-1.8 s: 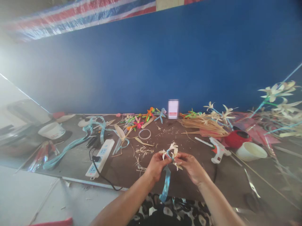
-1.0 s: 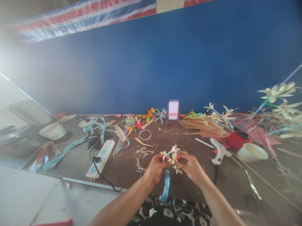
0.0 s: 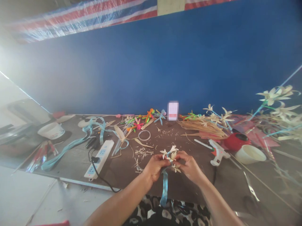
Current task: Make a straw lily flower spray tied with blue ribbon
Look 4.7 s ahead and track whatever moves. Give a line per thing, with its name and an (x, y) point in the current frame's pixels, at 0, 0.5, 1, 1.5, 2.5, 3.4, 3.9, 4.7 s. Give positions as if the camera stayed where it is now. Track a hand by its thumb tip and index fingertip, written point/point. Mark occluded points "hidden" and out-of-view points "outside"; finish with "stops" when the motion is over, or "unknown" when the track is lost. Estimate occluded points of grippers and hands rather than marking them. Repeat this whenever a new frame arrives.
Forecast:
straw lily spray with blue ribbon: (170, 161) (169, 162) (171, 160) (170, 160) (117, 158) (135, 151) (148, 151) (150, 149)
flat straw husk strip: (191, 134) (191, 134) (191, 134) (191, 134) (191, 134) (191, 134) (191, 134) (161, 131)
left hand: (172, 164)/(171, 161) (173, 164)/(170, 163) (174, 163)/(170, 161) (174, 162)/(169, 161) (117, 155)/(116, 153) (133, 153)/(133, 152) (147, 151)/(147, 151) (149, 148)/(149, 148)
right hand: (173, 162)/(174, 163) (173, 164)/(172, 167) (176, 163)/(175, 163) (175, 164)/(173, 162) (146, 174)/(142, 169) (147, 144)/(145, 137) (165, 142)/(171, 136) (164, 136)/(169, 130)

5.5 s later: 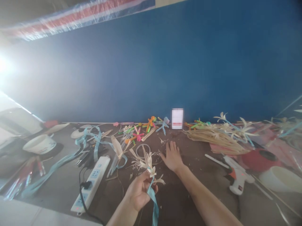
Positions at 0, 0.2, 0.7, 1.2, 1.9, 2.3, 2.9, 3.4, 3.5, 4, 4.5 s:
straw lily spray with blue ribbon: (152, 174) (151, 173) (148, 176) (147, 178) (145, 180) (145, 180) (155, 180) (156, 180) (155, 179) (157, 178) (162, 177)
flat straw husk strip: (149, 134) (149, 134) (154, 133) (155, 137) stops
left hand: (150, 172)/(151, 173) (150, 171)/(150, 173) (147, 175)/(146, 176) (146, 176)/(146, 177) (145, 177)/(146, 178) (146, 178)/(146, 178) (156, 179)/(154, 178) (157, 178)/(156, 177) (156, 178)/(155, 176) (158, 178)/(156, 176) (161, 175)/(159, 174)
right hand: (161, 153)/(167, 144) (155, 154)/(154, 146) (145, 145)/(148, 141) (134, 153)/(135, 146) (141, 140)/(139, 134) (140, 143)/(140, 136) (201, 136)/(197, 133) (207, 128)/(206, 121) (203, 129)/(202, 122) (193, 142)/(193, 137) unknown

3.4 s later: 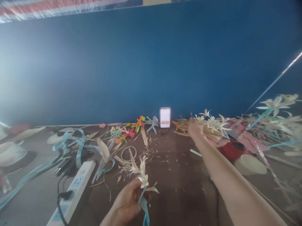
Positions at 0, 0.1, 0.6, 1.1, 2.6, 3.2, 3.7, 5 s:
straw lily spray with blue ribbon: (143, 181) (143, 180) (145, 179) (150, 177) (155, 170) (159, 176) (161, 173) (164, 172)
left hand: (144, 179)/(144, 178) (144, 179)/(143, 177) (145, 179)/(144, 177) (149, 175)/(147, 174) (157, 171)/(154, 171) (159, 177)/(156, 175) (163, 178)/(159, 175) (164, 177)/(161, 174)
right hand: (192, 126)/(191, 119) (188, 127)/(187, 120) (179, 140)/(179, 135) unknown

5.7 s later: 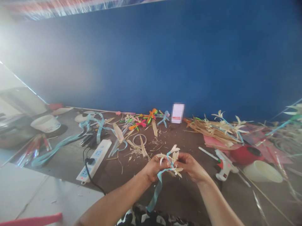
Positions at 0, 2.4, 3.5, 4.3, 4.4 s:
left hand: (170, 164)/(171, 163) (175, 168)/(175, 164) (171, 164)/(171, 164) stops

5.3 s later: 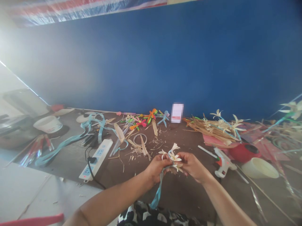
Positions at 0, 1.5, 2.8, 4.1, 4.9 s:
straw lily spray with blue ribbon: (171, 159) (173, 161) (172, 158) (174, 159) (173, 153)
left hand: (173, 161)/(172, 161) (175, 163)/(175, 162) (173, 159)/(173, 159) (175, 161)/(174, 161) (176, 155)/(176, 154)
right hand: (175, 163)/(177, 164) (180, 162)/(177, 164) (175, 160)/(176, 160) (177, 162)/(178, 165) (177, 156)/(175, 158)

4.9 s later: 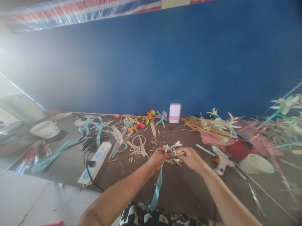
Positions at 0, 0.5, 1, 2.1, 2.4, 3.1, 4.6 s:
right hand: (176, 156)/(174, 157) (179, 152)/(177, 154) (179, 153)/(176, 154) (180, 156)/(177, 155) (181, 155)/(177, 151) (176, 153)/(176, 152) (178, 156)/(179, 158)

